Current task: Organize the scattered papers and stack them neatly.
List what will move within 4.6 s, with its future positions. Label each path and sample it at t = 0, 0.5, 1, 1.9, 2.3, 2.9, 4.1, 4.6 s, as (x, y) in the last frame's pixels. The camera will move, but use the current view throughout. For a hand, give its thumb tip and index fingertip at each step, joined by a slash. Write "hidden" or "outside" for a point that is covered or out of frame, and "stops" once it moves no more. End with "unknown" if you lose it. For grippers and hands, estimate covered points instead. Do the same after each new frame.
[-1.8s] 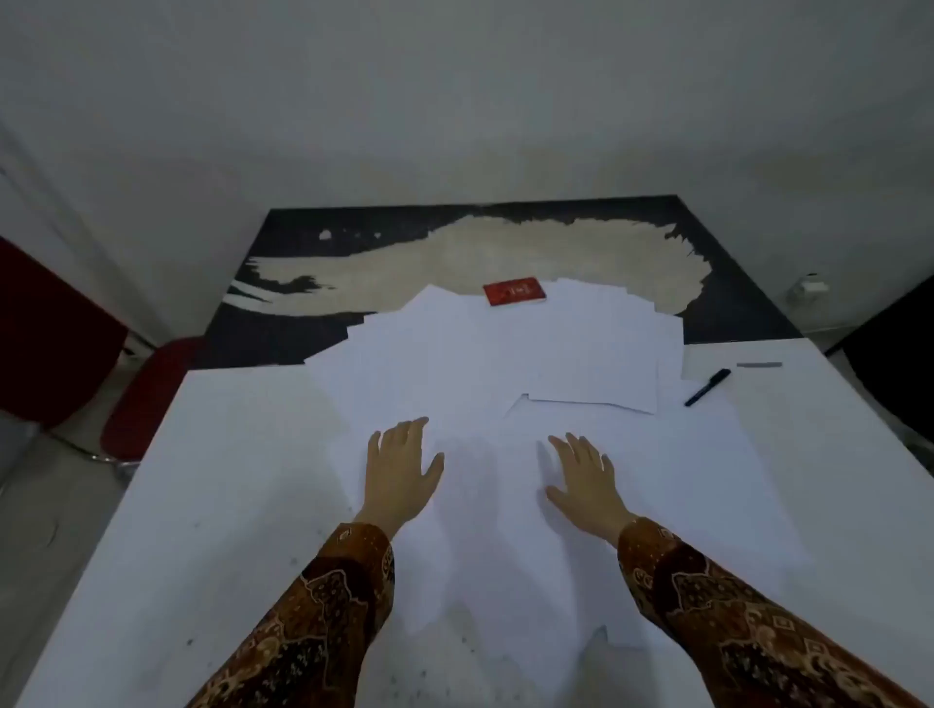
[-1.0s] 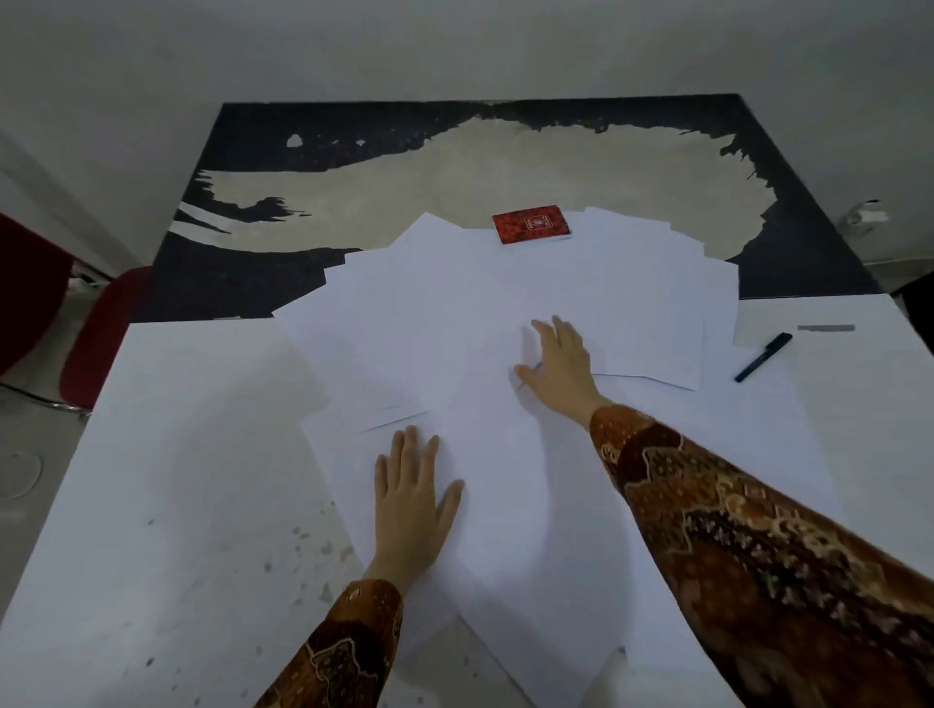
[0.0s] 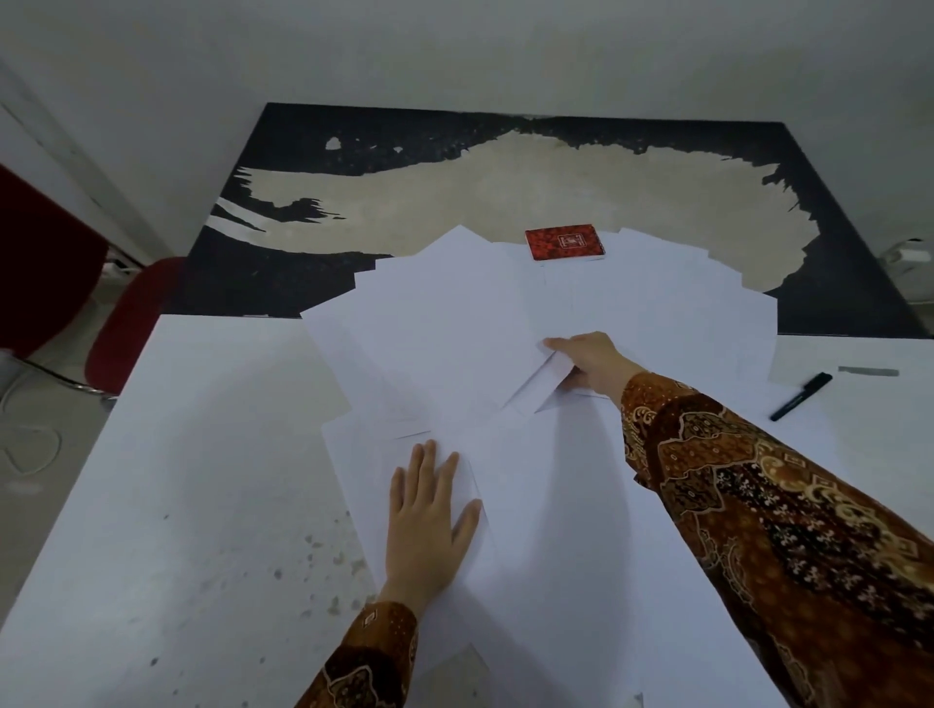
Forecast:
stack of white papers: (467, 321) (468, 312) (506, 389) (498, 481) (489, 461) (456, 442) (487, 480) (465, 480)
left hand: (472, 501)/(450, 458) (433, 444)/(424, 424) (428, 423)/(430, 414) (440, 543)/(448, 531) (442, 504)/(416, 487) (400, 486)/(381, 454) (438, 509)/(418, 492) (429, 524)/(406, 492)
right hand: (540, 348)/(558, 350) (550, 320)/(551, 311) (581, 418)/(589, 390) (628, 521)/(629, 518) (609, 539)/(597, 515) (578, 392)/(591, 353) (471, 587)/(472, 577) (549, 517)/(574, 478)

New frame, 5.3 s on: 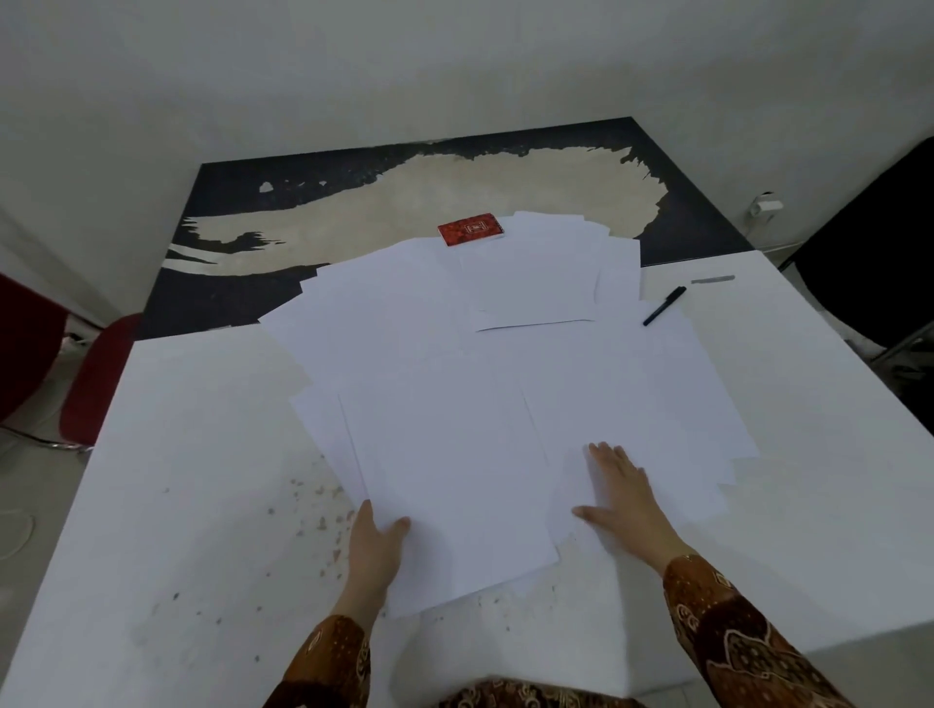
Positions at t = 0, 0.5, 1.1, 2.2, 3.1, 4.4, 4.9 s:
stack of white papers: (445, 485) (445, 488) (446, 497) (448, 483) (445, 490) (463, 507) (488, 504)
white paper sheet: (642, 423) (596, 426) (476, 482) hidden hidden hidden hidden
white paper sheet: hidden hidden (608, 430) (609, 411) (499, 489) hidden hidden
white paper sheet: hidden hidden hidden hidden (618, 419) (556, 390) (566, 423)
left hand: (404, 514)/(383, 495) (401, 521)/(391, 504) (416, 523)/(393, 508) (400, 511)/(385, 508) (380, 492)/(376, 503) (411, 528)/(413, 525) (459, 509)/(448, 514)
right hand: (570, 504)/(595, 440) (599, 476)/(603, 449) (458, 534)/(462, 485) (655, 430)/(667, 434) (534, 496)/(542, 473) (614, 386)/(614, 381) (634, 466)/(634, 462)

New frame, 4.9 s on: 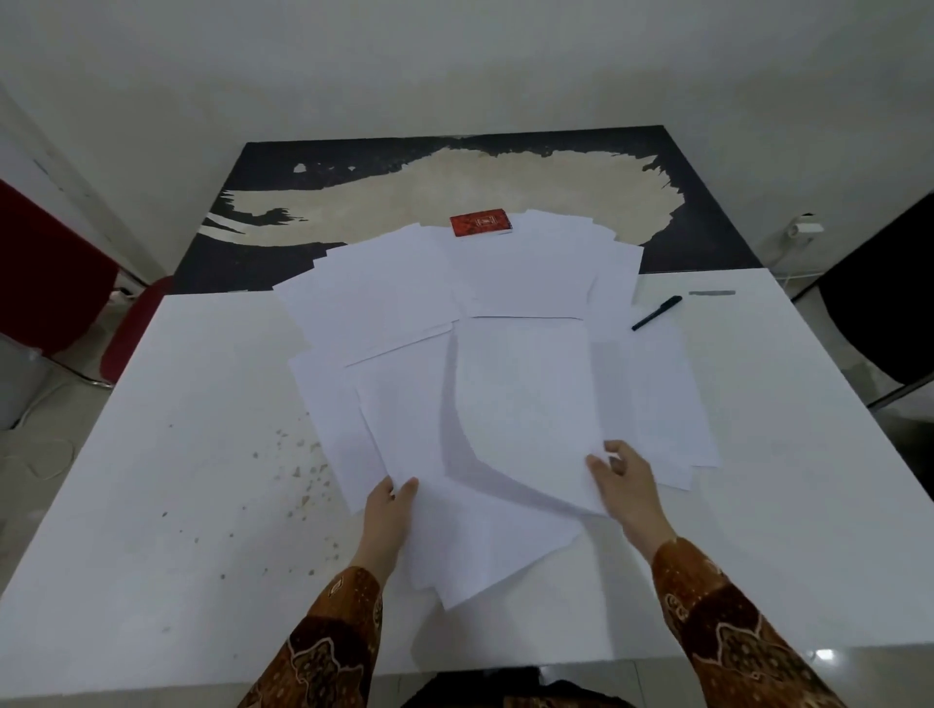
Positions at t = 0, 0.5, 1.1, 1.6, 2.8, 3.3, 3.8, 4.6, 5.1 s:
stack of white papers: (445, 474) (467, 480) (478, 473) (459, 475) (340, 441) (300, 426) (296, 424) (331, 418) (332, 382)
white paper sheet: (528, 409) (472, 472) hidden hidden hidden hidden hidden hidden hidden
white paper sheet: hidden (579, 406) (580, 404) (586, 382) hidden hidden hidden hidden hidden
white paper sheet: hidden hidden hidden hidden (372, 278) (350, 263) (361, 268) (324, 384) hidden
left hand: (416, 473)/(410, 479) (423, 492)/(389, 472) (430, 492)/(391, 472) (408, 494)/(370, 481) (299, 450)/(290, 428) (235, 437)/(233, 426) (243, 431)/(237, 426) (258, 387)/(263, 406) (284, 375)/(280, 362)
right hand: (589, 457)/(591, 454) (543, 492)/(540, 478) (593, 454)/(639, 412) (622, 415)/(625, 407) (448, 404)/(443, 402) (369, 312)/(399, 293) (400, 314)/(419, 303) (405, 435)/(411, 415) (460, 331)/(480, 310)

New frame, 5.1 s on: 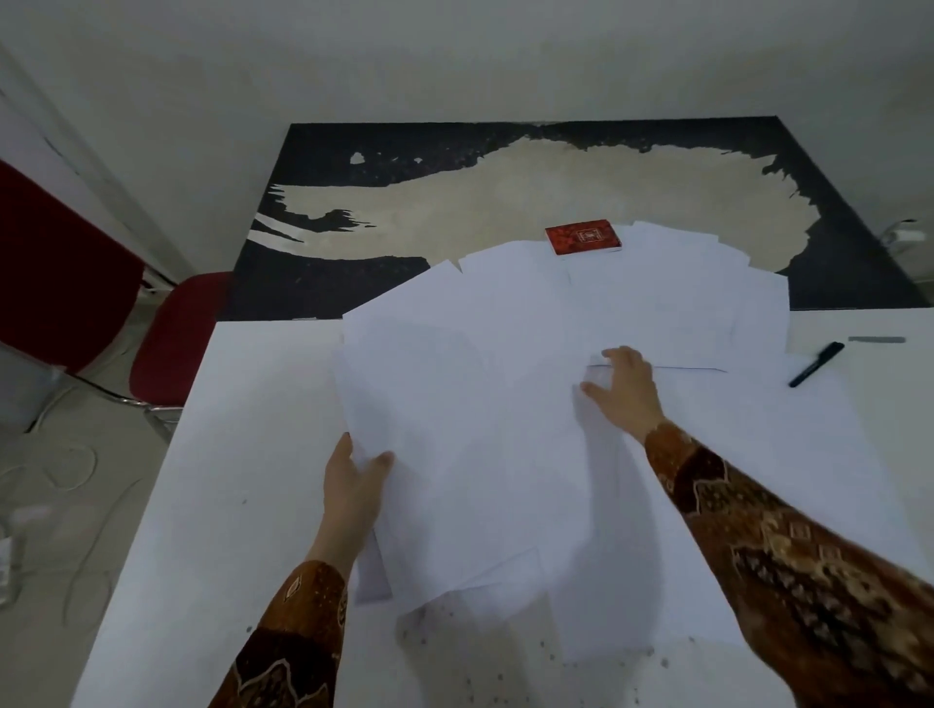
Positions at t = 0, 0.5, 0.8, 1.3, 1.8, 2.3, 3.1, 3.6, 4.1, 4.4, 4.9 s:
stack of white papers: (445, 460) (466, 399) (453, 427) (469, 441) (457, 463) (451, 473) (444, 540) (456, 550) (472, 557) (482, 565) (471, 577)
white paper sheet: (645, 304) (647, 306) (646, 305) (639, 313) (513, 428) hidden hidden hidden hidden hidden hidden
few white paper sheets: hidden hidden hidden hidden hidden (645, 573) (684, 617) (690, 584) (736, 462) (658, 529) (561, 558)
left hand: (389, 452)/(379, 430) (424, 386)/(417, 370) (401, 414)/(385, 404) (410, 436)/(397, 423) (414, 439)/(396, 436) (404, 463)/(383, 444) (388, 542)/(352, 521) (396, 559)/(348, 545) (418, 561)/(388, 534) (424, 562)/(417, 532) (411, 562)/(421, 544)
right hand: (585, 385)/(604, 357) (599, 343)/(613, 328) (607, 349)/(610, 331) (593, 351)/(611, 356) (459, 540)/(458, 514) (636, 518)/(687, 446) (660, 514)/(696, 466) (684, 525)/(702, 502) (806, 332)/(839, 372) (640, 412)/(687, 448) (590, 488)/(603, 474)

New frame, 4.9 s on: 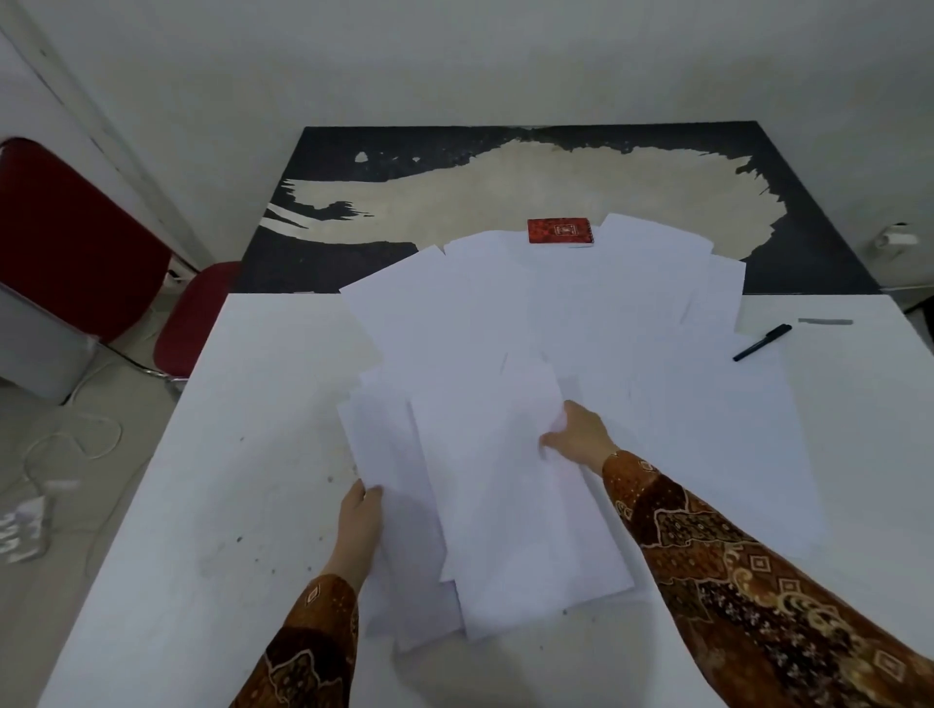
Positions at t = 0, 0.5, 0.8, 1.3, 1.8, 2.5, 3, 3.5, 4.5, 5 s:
stack of white papers: (430, 508) (442, 500) (453, 501) (485, 489) (537, 507) (532, 506) (532, 507) (534, 521) stops
few white paper sheets: (511, 496) (559, 444) (562, 466) (500, 480) hidden hidden hidden hidden hidden hidden
white paper sheet: hidden hidden hidden (709, 453) (738, 460) (698, 466) (702, 415) (673, 429) hidden hidden
white paper sheet: hidden hidden hidden hidden hidden hidden hidden hidden (713, 438) (692, 428)
left hand: (379, 490)/(390, 479) (384, 486)/(399, 480) (385, 484)/(399, 476) (431, 476)/(417, 456) (504, 495)/(472, 474) (488, 497)/(452, 481) (490, 505)/(474, 491) (478, 500)/(480, 500) (489, 507)/(478, 502) (487, 507)/(470, 492)
right hand: (540, 437)/(553, 426) (595, 389)/(583, 392) (605, 422)/(612, 432) (549, 438)/(552, 432) (673, 513)/(730, 466) (632, 501)/(655, 480) (774, 445)/(772, 441) (727, 468)/(724, 464) (640, 497)/(697, 441) (697, 471)/(695, 452)

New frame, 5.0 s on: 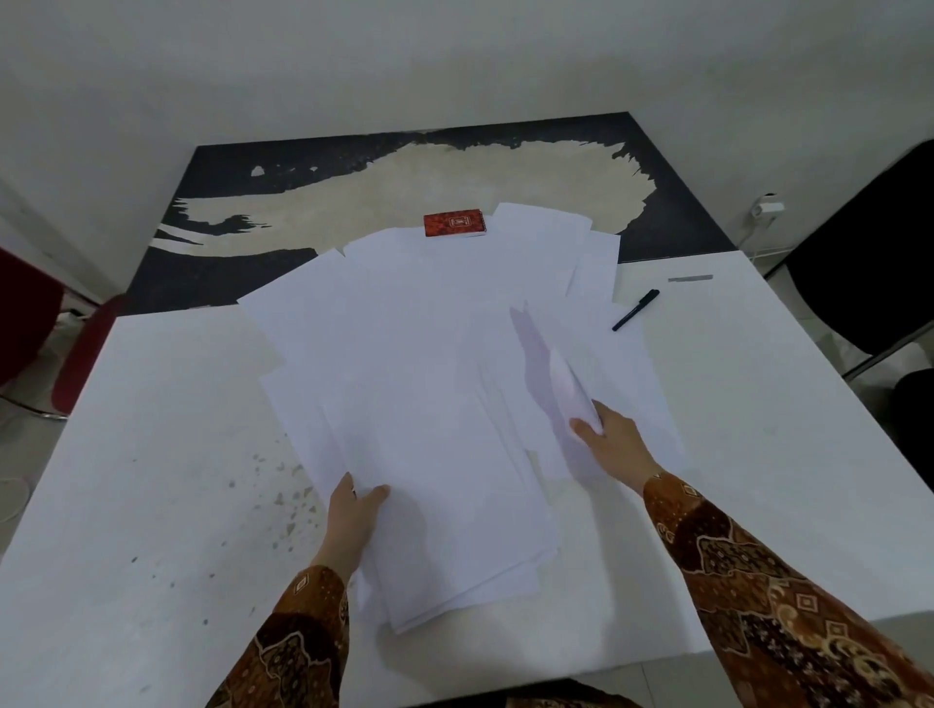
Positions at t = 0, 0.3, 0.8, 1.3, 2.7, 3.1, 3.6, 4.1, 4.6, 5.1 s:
stack of white papers: (435, 489) (432, 490) (434, 487) (427, 491) (425, 488) (422, 458) (422, 371) (431, 399) (431, 418) (418, 426)
white paper sheet: (569, 382) (491, 429) (459, 458) hidden hidden hidden hidden hidden hidden hidden
left hand: (389, 484)/(375, 474) (378, 474)/(357, 471) (391, 486)/(369, 475) (377, 483)/(343, 475) (383, 483)/(365, 478) (371, 469)/(357, 441) (368, 428)/(346, 397) (352, 385)/(307, 359) (367, 415)/(337, 393) (299, 369)/(312, 394)
right hand: (575, 420)/(576, 404) (490, 464)/(500, 458) (512, 458)/(535, 422) (527, 466)/(542, 422) (475, 476)/(486, 437) (481, 421)/(507, 390) (510, 390)/(503, 353) (520, 389)/(538, 332) (508, 424)/(506, 371) (492, 386)/(520, 311)

